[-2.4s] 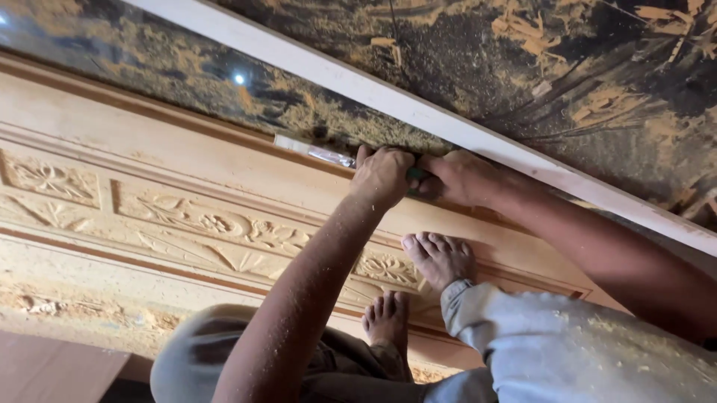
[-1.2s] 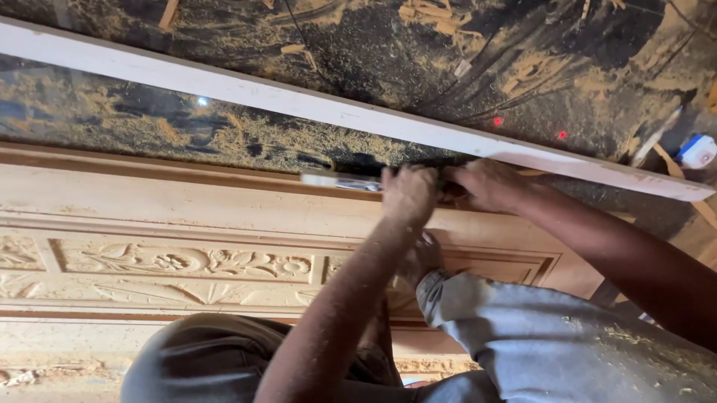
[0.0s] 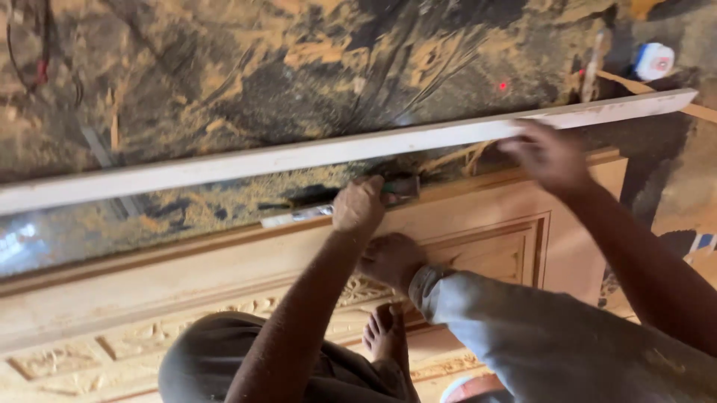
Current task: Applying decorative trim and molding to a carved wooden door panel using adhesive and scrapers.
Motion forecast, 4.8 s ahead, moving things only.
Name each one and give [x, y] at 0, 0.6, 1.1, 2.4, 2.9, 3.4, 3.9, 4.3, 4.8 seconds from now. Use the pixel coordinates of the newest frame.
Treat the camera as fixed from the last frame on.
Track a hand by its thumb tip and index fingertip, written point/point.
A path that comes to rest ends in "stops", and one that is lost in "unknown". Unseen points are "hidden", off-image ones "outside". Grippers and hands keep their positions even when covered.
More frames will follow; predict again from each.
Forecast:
hand plane with green handle: [339, 206] [369, 202] [398, 198] [565, 164] [347, 207] [230, 233] [276, 218] [361, 206] [359, 206]
left hand: [391, 193]/[380, 190] [422, 191]/[408, 189] [452, 186]/[437, 181] [615, 150]/[601, 148] [389, 204]/[379, 184] [278, 229]/[264, 209] [325, 214]/[317, 197] [407, 195]/[399, 180] [408, 198]/[397, 181]
right hand: [509, 150]/[508, 133] [584, 227]/[624, 207] [582, 240]/[623, 213] [569, 246]/[622, 223] [504, 258]/[517, 247] [388, 312]/[367, 315] [385, 311]/[364, 315] [434, 292]/[415, 294] [555, 252]/[603, 226]

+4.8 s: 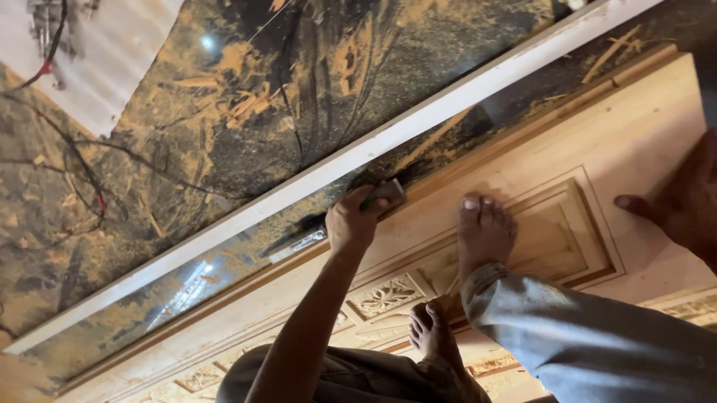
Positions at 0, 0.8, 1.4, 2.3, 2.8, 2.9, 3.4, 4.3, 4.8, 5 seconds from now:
hand plane with green handle: [336, 224] [296, 246] [228, 282] [295, 249] [365, 208] [366, 207] [384, 199] [451, 162] [393, 196] [391, 187]
left hand: [386, 199]/[371, 184] [332, 226]/[325, 210] [260, 257]/[263, 248] [333, 221]/[330, 216] [404, 177]/[401, 168] [412, 171]/[407, 166] [429, 167]/[430, 159] [504, 125]/[505, 122] [451, 161]/[440, 150] [454, 154]/[446, 147]
right hand: [618, 201]/[696, 144] [349, 222]/[350, 206] [262, 261]/[262, 244] [351, 210]/[342, 204] [431, 169]/[418, 162] [434, 169]/[420, 160] [446, 166]/[441, 151] [521, 122]/[520, 113] [465, 160]/[461, 147] [477, 153]/[474, 144]

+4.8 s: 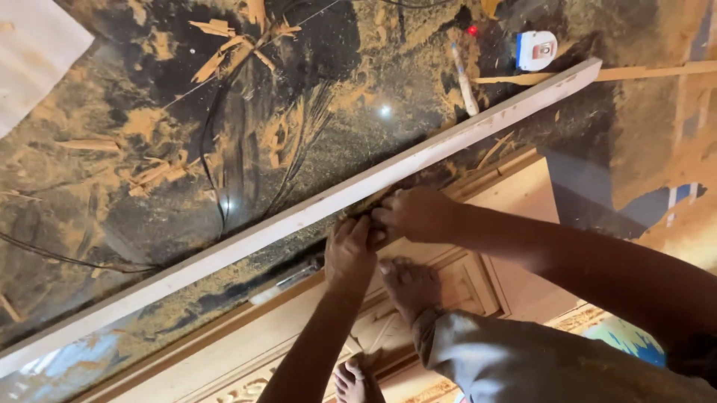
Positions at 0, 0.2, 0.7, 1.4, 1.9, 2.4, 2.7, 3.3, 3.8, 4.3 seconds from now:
hand plane with green handle: [324, 262] [323, 251] [322, 269] [361, 248] [330, 267] [334, 265] [347, 265] [383, 239] [424, 220] [439, 215]
left hand: [377, 230]/[367, 219] [379, 222]/[372, 215] [375, 240]/[362, 219] [363, 243]/[366, 209] [275, 299]/[268, 281] [286, 291]/[285, 270] [300, 285]/[299, 266] [331, 262]/[330, 242] [366, 242]/[365, 221] [387, 238]/[385, 211]
right hand: [389, 227]/[385, 214] [398, 219]/[395, 211] [510, 179]/[506, 159] [388, 242]/[375, 229] [297, 284]/[303, 258] [293, 285]/[311, 264] [299, 281]/[313, 252] [331, 259]/[348, 228] [369, 235]/[382, 212] [389, 230]/[402, 212]

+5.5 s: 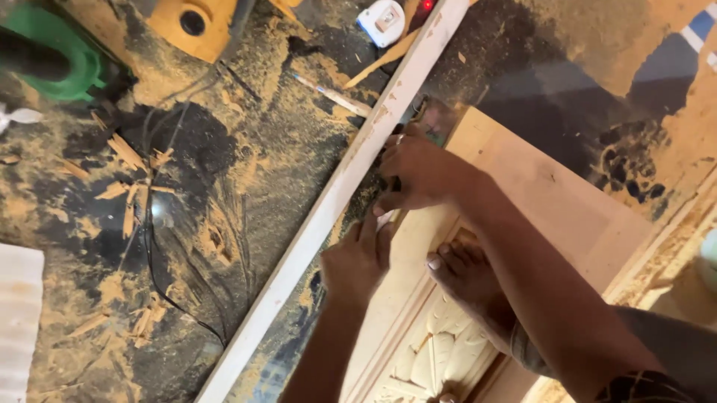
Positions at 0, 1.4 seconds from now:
hand plane with green handle: [406, 170] [445, 97]
left hand: [387, 225]/[371, 204] outside
right hand: [381, 215]/[399, 188] [324, 222]/[336, 222]

